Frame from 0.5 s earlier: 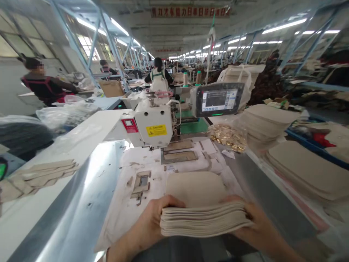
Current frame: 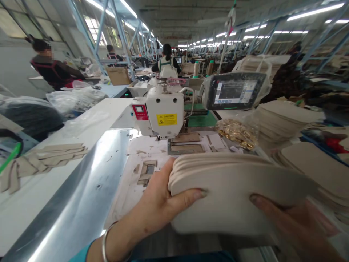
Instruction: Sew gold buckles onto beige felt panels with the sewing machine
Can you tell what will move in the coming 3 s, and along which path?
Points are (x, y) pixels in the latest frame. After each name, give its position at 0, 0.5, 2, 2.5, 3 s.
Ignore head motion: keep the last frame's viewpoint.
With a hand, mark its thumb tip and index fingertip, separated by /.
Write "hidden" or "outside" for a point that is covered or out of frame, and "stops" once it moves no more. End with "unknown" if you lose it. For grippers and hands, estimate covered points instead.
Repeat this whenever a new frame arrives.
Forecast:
stack of beige felt panels: (234, 195) (210, 217) (207, 212) (246, 239) (284, 256)
left hand: (197, 193)/(190, 170) (185, 187)/(185, 173) (191, 191)/(185, 179) (192, 232)/(188, 211) outside/(249, 231)
right hand: (244, 194)/(243, 180) (221, 190)/(223, 171) unknown

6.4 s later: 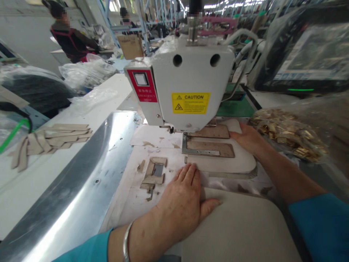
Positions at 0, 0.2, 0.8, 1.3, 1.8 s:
left hand: (218, 202)/(199, 172) (216, 201)/(200, 171) (218, 197)/(206, 177) (217, 192)/(209, 176) (217, 192)/(208, 177)

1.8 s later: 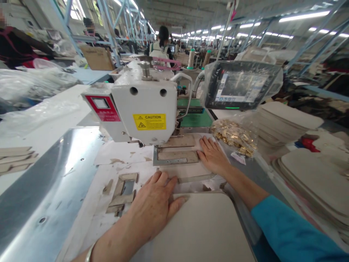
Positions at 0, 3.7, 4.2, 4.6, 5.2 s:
beige strap: hidden hidden (26, 167) (43, 145) (194, 158)
left hand: (185, 197)/(179, 184) (2, 184)/(22, 158) (37, 169)/(37, 162) (44, 156)/(55, 146) (184, 166)/(187, 162)

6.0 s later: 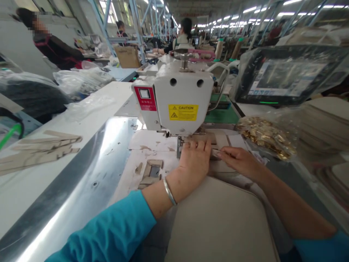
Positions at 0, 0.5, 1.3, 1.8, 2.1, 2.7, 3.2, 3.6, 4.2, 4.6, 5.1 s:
beige strap: (213, 151) (204, 146) (209, 146) (204, 146) (205, 144) (205, 141) (203, 145) stops
left hand: (204, 154)/(206, 145) (208, 161)/(201, 144) (208, 161)/(205, 145) (202, 160)/(198, 147) (202, 160)/(198, 146) (204, 162)/(199, 146) (205, 164)/(197, 146) (205, 164)/(197, 147) (203, 162)/(192, 144) (204, 163)/(197, 145) (217, 160)/(216, 145)

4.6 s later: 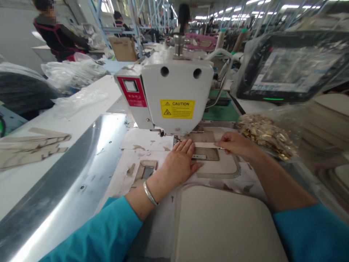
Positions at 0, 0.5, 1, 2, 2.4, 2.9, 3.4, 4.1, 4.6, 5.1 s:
left hand: (201, 163)/(194, 144) (216, 161)/(214, 144) (216, 160)/(214, 144) (216, 161)/(214, 143) (216, 161)/(214, 142) (216, 161)/(211, 140) (215, 161)/(211, 139) (215, 161)/(211, 139) (216, 160)/(212, 140) (215, 158)/(217, 151)
right hand: (215, 144)/(221, 144) (220, 145)/(223, 146) (222, 146)/(222, 146) (224, 149)/(226, 148) (215, 146)/(217, 147) (217, 144)/(220, 146) unknown

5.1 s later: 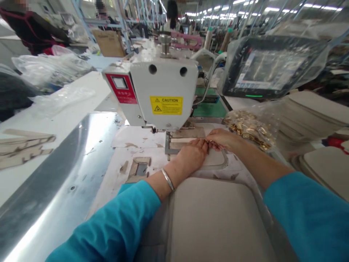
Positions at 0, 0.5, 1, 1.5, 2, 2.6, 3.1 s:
beige strap: (189, 140) (190, 140) (191, 141) (190, 141) (184, 140) (160, 140) (166, 137)
gold buckle: (208, 142) (206, 140) (207, 141) (207, 141) (201, 141) (179, 141) (184, 137)
left hand: (205, 152)/(207, 145) (185, 156)/(181, 144) (182, 155)/(181, 145) (180, 153)/(172, 144) (173, 152)/(165, 144) (149, 152)/(142, 146) (155, 148)/(147, 142)
right hand: (206, 141)/(208, 141) (206, 140)/(209, 141) (208, 141)/(207, 141) (208, 141)/(209, 142) (201, 141)/(203, 142) (178, 141)/(181, 142) (184, 137)/(184, 138)

